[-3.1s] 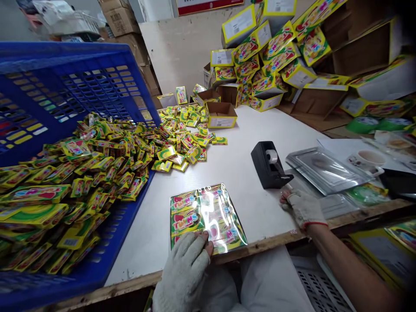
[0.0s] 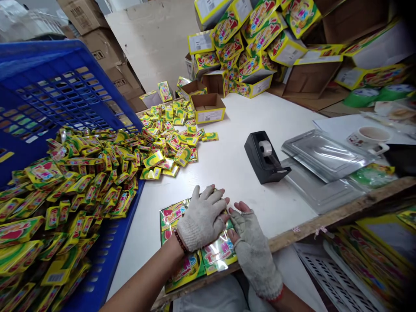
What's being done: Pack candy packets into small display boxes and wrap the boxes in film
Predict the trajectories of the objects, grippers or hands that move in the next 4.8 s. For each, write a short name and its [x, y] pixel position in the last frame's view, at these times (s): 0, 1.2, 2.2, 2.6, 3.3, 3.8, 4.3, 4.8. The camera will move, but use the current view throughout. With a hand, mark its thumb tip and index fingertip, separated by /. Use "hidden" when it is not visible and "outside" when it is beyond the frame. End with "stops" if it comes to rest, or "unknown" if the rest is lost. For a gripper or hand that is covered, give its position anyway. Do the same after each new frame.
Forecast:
filled candy display box with clear film: [198, 243] [203, 237] [205, 197] [204, 197] [202, 196] [205, 197] stops
left hand: [226, 214]/[231, 203] [223, 216]/[229, 201] [212, 231]/[222, 214] [218, 227]/[222, 223] [224, 212]/[226, 215] [207, 229]/[216, 227] [208, 232]/[215, 230] [206, 234]/[217, 218]

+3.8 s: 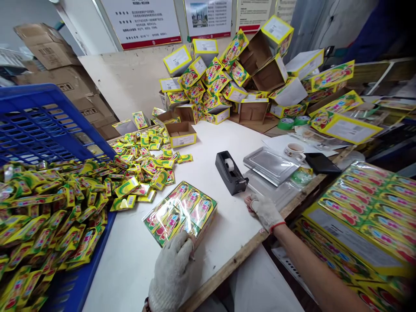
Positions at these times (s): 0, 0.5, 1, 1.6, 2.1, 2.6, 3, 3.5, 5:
left hand: [184, 249]/[193, 245] [186, 252]/[193, 248] [184, 255]/[193, 235] [198, 237]/[195, 240] [163, 223]/[163, 212] [168, 263]/[169, 249] [155, 240]/[155, 238] unknown
right hand: [243, 197]/[247, 205] [237, 241]/[243, 245] [201, 238]/[209, 246] [205, 246]/[207, 246] [197, 196]/[200, 191] [200, 239]/[189, 233] [202, 236]/[189, 235] [193, 246]/[179, 247] [249, 175]/[246, 177]

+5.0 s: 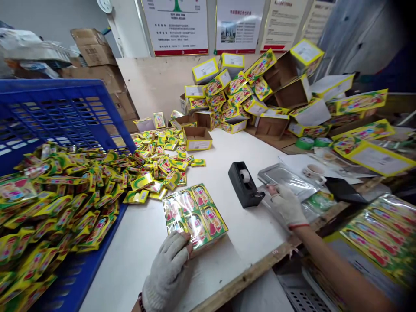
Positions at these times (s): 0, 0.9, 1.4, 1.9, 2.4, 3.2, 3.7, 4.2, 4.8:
filled candy display box with clear film: [194, 217] [194, 217] [194, 218] [196, 217] [195, 218] [198, 219] [201, 219] [203, 205] [204, 206]
left hand: [183, 253]/[194, 247] [182, 253]/[193, 249] [185, 256]/[192, 244] [203, 249]/[198, 246] [169, 209]/[169, 206] [171, 247]/[168, 258] [180, 250]/[182, 256] [198, 232]/[202, 235] [195, 233]/[201, 235]
right hand: [267, 189]/[263, 191] [260, 207]/[261, 214] [201, 251]/[207, 267] [200, 255]/[203, 257] [217, 207]/[224, 213] [204, 248]/[190, 240] [235, 224]/[227, 218] [259, 191]/[260, 194] [257, 216]/[261, 226]

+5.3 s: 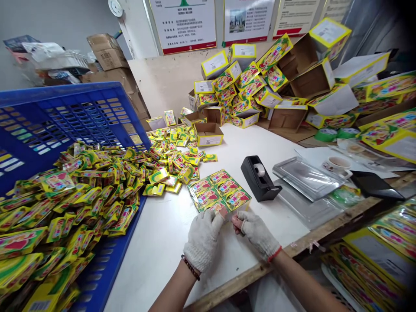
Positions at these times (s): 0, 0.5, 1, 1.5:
left hand: [213, 224]/[223, 213] [227, 216]/[228, 215] [198, 204]/[202, 206] [214, 225]/[210, 224]
right hand: [231, 217]/[236, 227] [240, 212]/[241, 224] [232, 187]/[230, 179] [219, 225]/[213, 210]

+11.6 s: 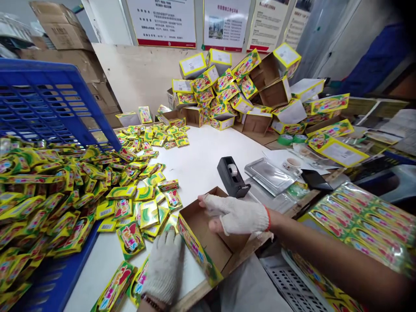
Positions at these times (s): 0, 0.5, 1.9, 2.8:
empty yellow display box: [216, 234] [213, 221] [217, 213] [217, 213]
yellow-green candy packet: [138, 283] [131, 266] [82, 298] [128, 275]
yellow-green candy packet: hidden [170, 233] [160, 239] [167, 264]
left hand: [174, 247]/[180, 234] [164, 252]/[164, 237] [111, 277]/[109, 280] [148, 281]/[140, 255]
right hand: [209, 229]/[198, 202] [217, 267]/[213, 254] [158, 248]/[157, 238] [153, 265]/[162, 248]

